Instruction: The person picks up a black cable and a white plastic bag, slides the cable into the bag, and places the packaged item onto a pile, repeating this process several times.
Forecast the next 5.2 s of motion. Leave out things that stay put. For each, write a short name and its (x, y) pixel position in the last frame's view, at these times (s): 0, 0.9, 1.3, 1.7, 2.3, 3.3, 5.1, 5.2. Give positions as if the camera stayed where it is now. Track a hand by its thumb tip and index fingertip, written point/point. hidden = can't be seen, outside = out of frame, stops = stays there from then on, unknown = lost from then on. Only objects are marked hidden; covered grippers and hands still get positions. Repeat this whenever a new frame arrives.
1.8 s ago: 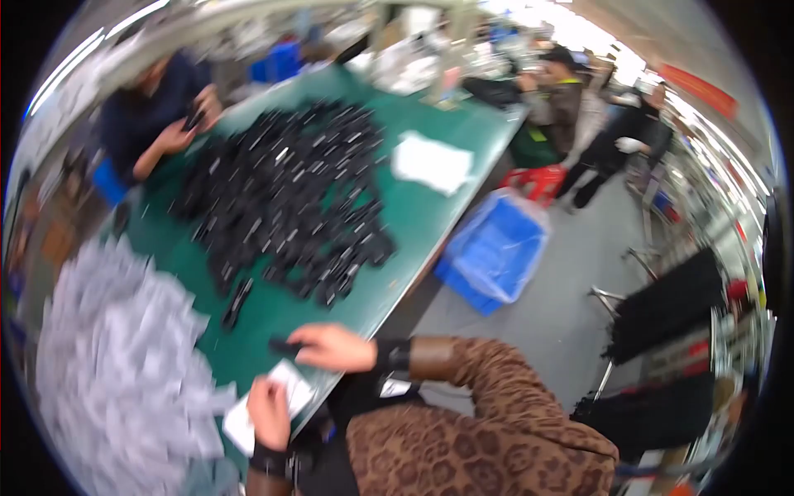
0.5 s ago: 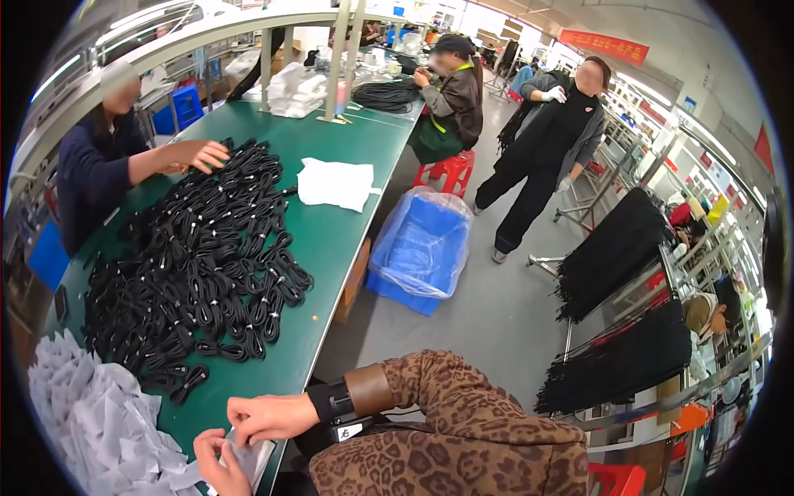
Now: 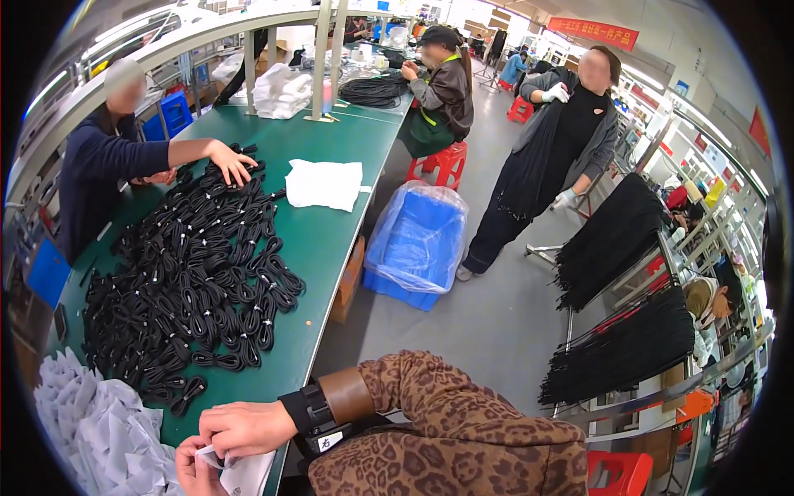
coiled black cable: hidden (225, 392) (250, 394) (255, 404) (257, 411) (252, 455) hidden hidden
left hand: (198, 455)/(200, 447) (255, 461)/(247, 457) (268, 453)/(255, 453) (257, 452)/(250, 453) (254, 451)/(249, 453) (239, 462)/(235, 458) unknown
right hand: (233, 460)/(226, 453) (237, 402)/(234, 395) (259, 400)/(245, 387) (264, 408)/(247, 398) (267, 414)/(248, 405) (259, 453)/(254, 451) (274, 371)/(258, 358) (273, 374)/(258, 358)

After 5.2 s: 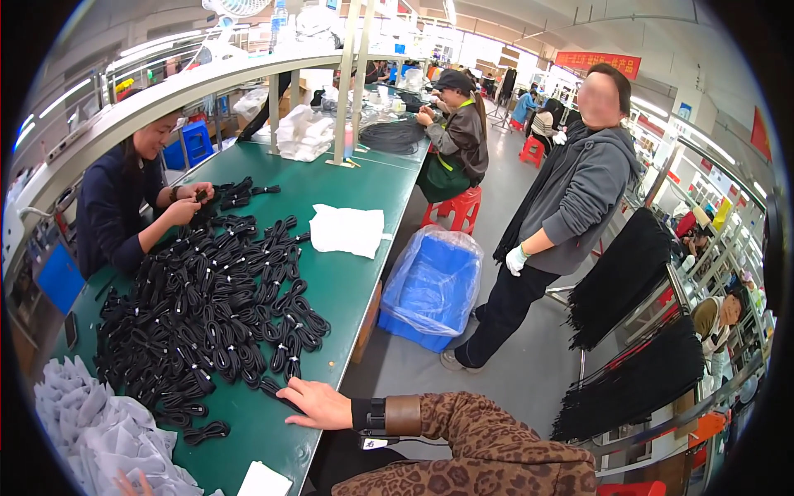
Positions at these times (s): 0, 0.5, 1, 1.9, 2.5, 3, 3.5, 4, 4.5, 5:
left hand: outside/(130, 479) outside/(151, 478) outside/(169, 489) (281, 476)/(272, 476) outside outside unknown
right hand: (295, 409)/(280, 394) (293, 405)/(284, 386) (301, 388)/(293, 376) (289, 397)/(280, 384) (287, 402)/(280, 389) (282, 404)/(276, 389) (279, 406)/(272, 390) (281, 406)/(274, 393) (287, 404)/(278, 391) (273, 409)/(267, 392)

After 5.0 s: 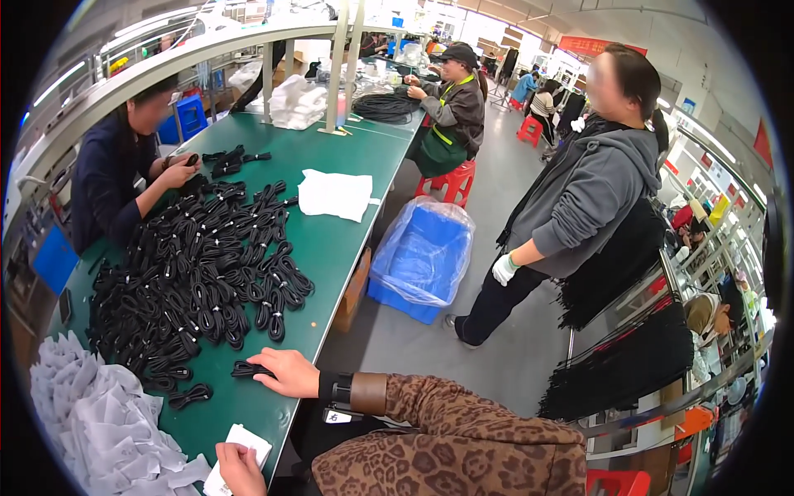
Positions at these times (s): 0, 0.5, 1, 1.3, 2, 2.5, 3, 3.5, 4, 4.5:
coiled black cable: (254, 370) (253, 380) (262, 409) (267, 415) (265, 430) (258, 432) (202, 448) hidden hidden hidden
white plastic bag: (239, 456) (239, 456) (240, 472) (241, 472) (231, 467) (229, 466) (204, 466) (105, 448) hidden hidden
coiled black cable: (190, 397) (190, 397) (190, 397) (190, 397) (190, 397) (190, 397) (190, 397) (190, 397) (190, 397) (219, 382)
left hand: (250, 451)/(245, 449) (254, 467)/(247, 467) (257, 452)/(251, 452) (258, 447)/(250, 447) (245, 448)/(242, 449) (244, 451)/(239, 451) (182, 444)/(184, 444) (86, 448)/(76, 440) unknown
right hand: (258, 377)/(252, 359) (261, 389)/(254, 375) (270, 409)/(253, 396) (275, 418)/(257, 405) (277, 431)/(253, 422) (270, 437)/(254, 428) (212, 448)/(189, 431) (190, 412)/(165, 398) (204, 392)/(177, 383) (245, 370)/(230, 366)

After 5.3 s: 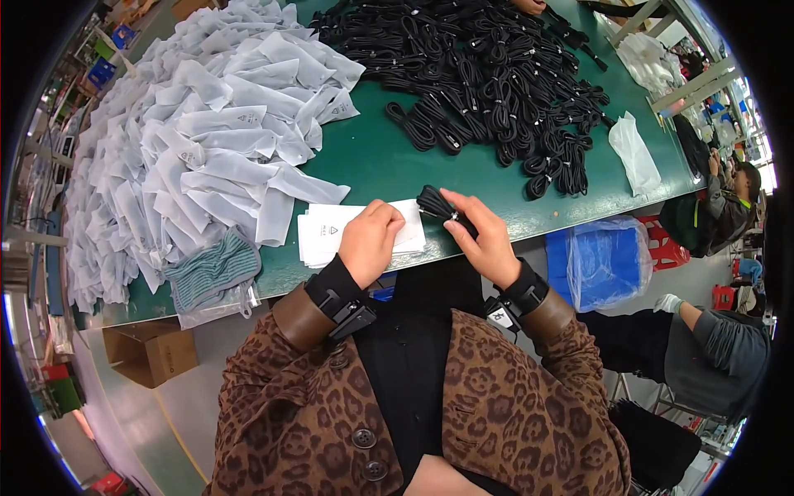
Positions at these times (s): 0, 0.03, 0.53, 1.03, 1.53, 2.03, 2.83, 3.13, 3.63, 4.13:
coiled black cable: (447, 211) (446, 213) (431, 233) (439, 223) hidden hidden hidden hidden hidden hidden
white plastic bag: (359, 231) (359, 230) (362, 220) (398, 209) (432, 196) hidden hidden hidden hidden hidden
coiled black cable: (409, 125) (409, 125) (409, 125) (409, 125) (409, 125) (400, 120) (445, 182) (453, 205) (440, 239) (408, 167)
white plastic bag: hidden hidden hidden hidden (363, 235) (363, 235) (359, 232) (361, 229) (379, 218) (393, 177)
left hand: (401, 224)/(396, 220) (399, 223)/(395, 219) (399, 227)/(400, 225) (410, 232)/(415, 220) (358, 155)/(359, 156) (222, 134)/(214, 119) (407, 229)/(402, 223) (398, 220)/(395, 217) (412, 230)/(411, 229) (380, 162)/(384, 165)
right hand: (451, 218)/(448, 187) (452, 222)/(447, 190) (444, 241)/(426, 218) (444, 214)/(448, 208) (396, 203)/(398, 185) (392, 149)/(398, 144) (460, 196)/(451, 174) (466, 213)/(460, 191) (442, 237)/(434, 223) (429, 185)/(422, 161)

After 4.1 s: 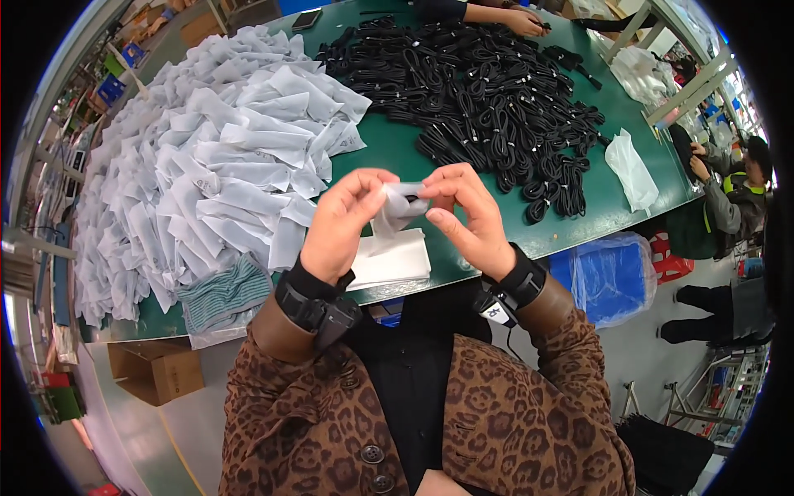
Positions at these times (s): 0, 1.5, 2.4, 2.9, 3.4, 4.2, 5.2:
white plastic bag: (396, 208) (330, 190) stops
coiled black cable: (437, 154) (447, 252) (436, 255) hidden hidden hidden hidden
white plastic bag: (387, 260) (365, 260) (385, 254) (258, 148) (294, 164) stops
coiled black cable: hidden (442, 169) (442, 169) (430, 177) (457, 197) (459, 247) (448, 267)
left hand: (383, 195)/(387, 197) (405, 249)/(401, 247) (407, 253)/(406, 250) (228, 135)/(228, 122) (417, 263)/(415, 255) (411, 254)/(405, 251) (401, 260)/(402, 256)
right hand: (430, 215)/(423, 193) (470, 268)/(469, 249) (439, 258)/(433, 240) (429, 182)/(437, 165) (465, 211)/(466, 196) (469, 257)/(464, 240) (455, 249)/(454, 272)

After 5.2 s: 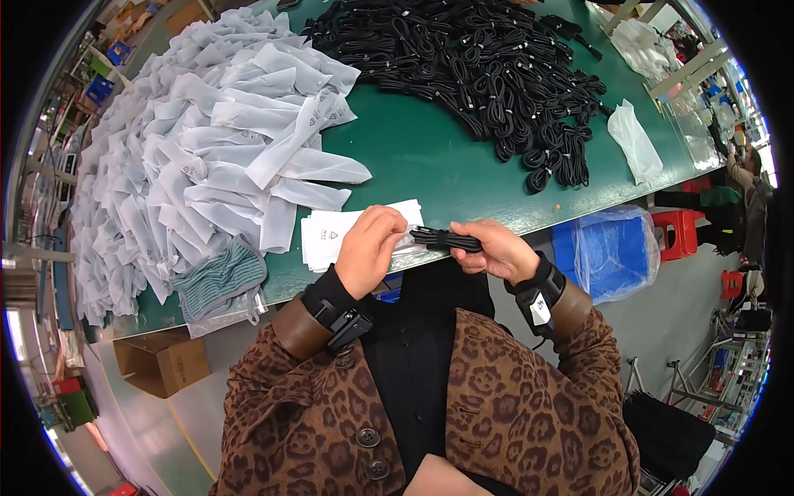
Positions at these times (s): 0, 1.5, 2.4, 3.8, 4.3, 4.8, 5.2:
left hand: (397, 233)/(398, 229) (309, 133)/(295, 92) (273, 161)/(287, 136) (273, 161)/(290, 137) (276, 162)/(293, 134) (323, 161)/(335, 121) (319, 137)/(328, 85)
right hand: (454, 220)/(453, 244) (417, 404)/(421, 420) (313, 109)/(320, 80) (358, 43)/(361, 34) (251, 67)/(252, 67) (356, 92)/(346, 68) (380, 92)/(367, 66)

